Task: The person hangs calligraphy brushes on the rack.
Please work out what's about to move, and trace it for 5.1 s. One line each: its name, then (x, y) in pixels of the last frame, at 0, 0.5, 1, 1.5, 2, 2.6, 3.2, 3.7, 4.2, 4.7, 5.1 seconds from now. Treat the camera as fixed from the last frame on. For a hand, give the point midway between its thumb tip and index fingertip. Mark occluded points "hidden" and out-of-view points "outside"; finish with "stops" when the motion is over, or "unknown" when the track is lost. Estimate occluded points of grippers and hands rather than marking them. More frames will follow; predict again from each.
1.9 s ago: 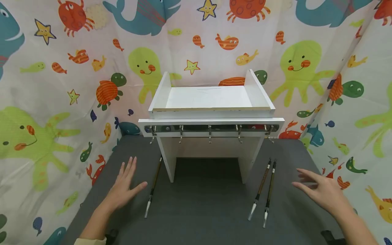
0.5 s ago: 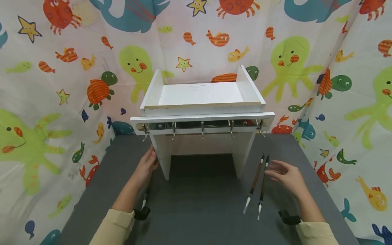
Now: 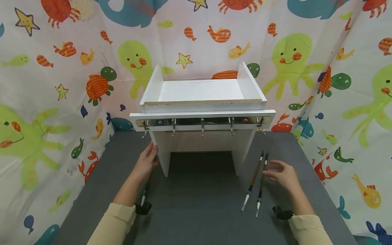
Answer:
dark-handled calligraphy brush: (262, 182) (262, 182) (262, 183) (264, 183) (268, 177) (272, 170) (273, 163) (270, 160) (255, 164) (244, 168) (236, 171)
right hand: (266, 165) (265, 169) (264, 170) (267, 171) (271, 165) (274, 153) (273, 147) (271, 148) (254, 155) (242, 161) (234, 165)

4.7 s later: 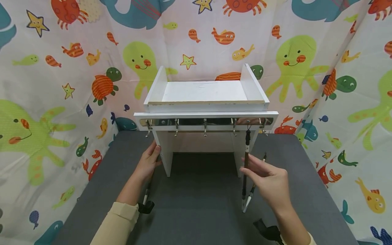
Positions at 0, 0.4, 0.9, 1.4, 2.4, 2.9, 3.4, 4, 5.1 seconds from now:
dark-handled calligraphy brush: (246, 169) (238, 172) (237, 174) (236, 174) (229, 160) stops
right hand: (244, 162) (236, 166) (235, 167) (234, 166) (230, 158) (247, 162) (264, 160) (264, 160) (263, 167)

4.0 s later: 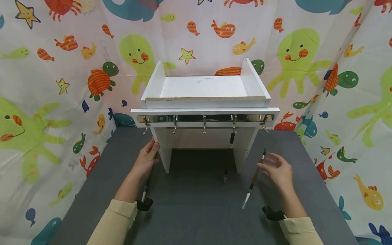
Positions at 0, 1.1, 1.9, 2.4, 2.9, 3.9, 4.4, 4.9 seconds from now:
reddish-brown calligraphy brush: (255, 178) (255, 178) (256, 178) (259, 176) (264, 170) (267, 164) (269, 163) (273, 164)
right hand: (264, 157) (262, 164) (261, 164) (264, 163) (264, 155) (266, 150) stops

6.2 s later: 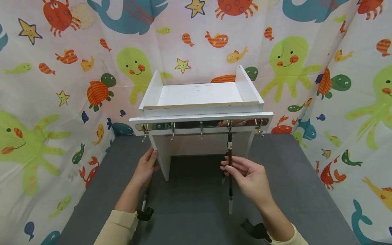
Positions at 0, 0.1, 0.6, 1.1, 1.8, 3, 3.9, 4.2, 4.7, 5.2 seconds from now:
reddish-brown calligraphy brush: (230, 173) (228, 173) (216, 176) (211, 179) (211, 177) (199, 162) stops
right hand: (226, 162) (224, 163) (211, 166) (206, 169) (205, 166) (209, 160) (263, 140) (254, 138) (247, 139) (246, 139)

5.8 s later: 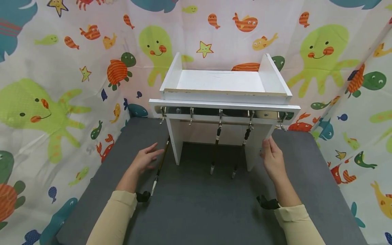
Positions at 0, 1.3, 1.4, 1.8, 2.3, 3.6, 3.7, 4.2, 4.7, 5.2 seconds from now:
golden-brown calligraphy brush: (161, 165) (162, 165) (162, 164) (159, 162) (157, 158) (153, 153) (153, 153) (171, 157) (186, 167) (189, 165)
left hand: (162, 145) (165, 159) (165, 159) (162, 158) (162, 153) (159, 149) (160, 150) (176, 158) (189, 167) (192, 165)

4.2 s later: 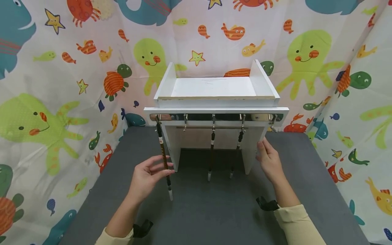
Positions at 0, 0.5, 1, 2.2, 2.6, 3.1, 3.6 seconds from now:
golden-brown calligraphy brush: (165, 161) (180, 171) (182, 169) (183, 170) (184, 172) (184, 172) (186, 167)
left hand: (172, 163) (186, 171) (188, 170) (191, 173) (191, 173) (191, 172) (192, 167)

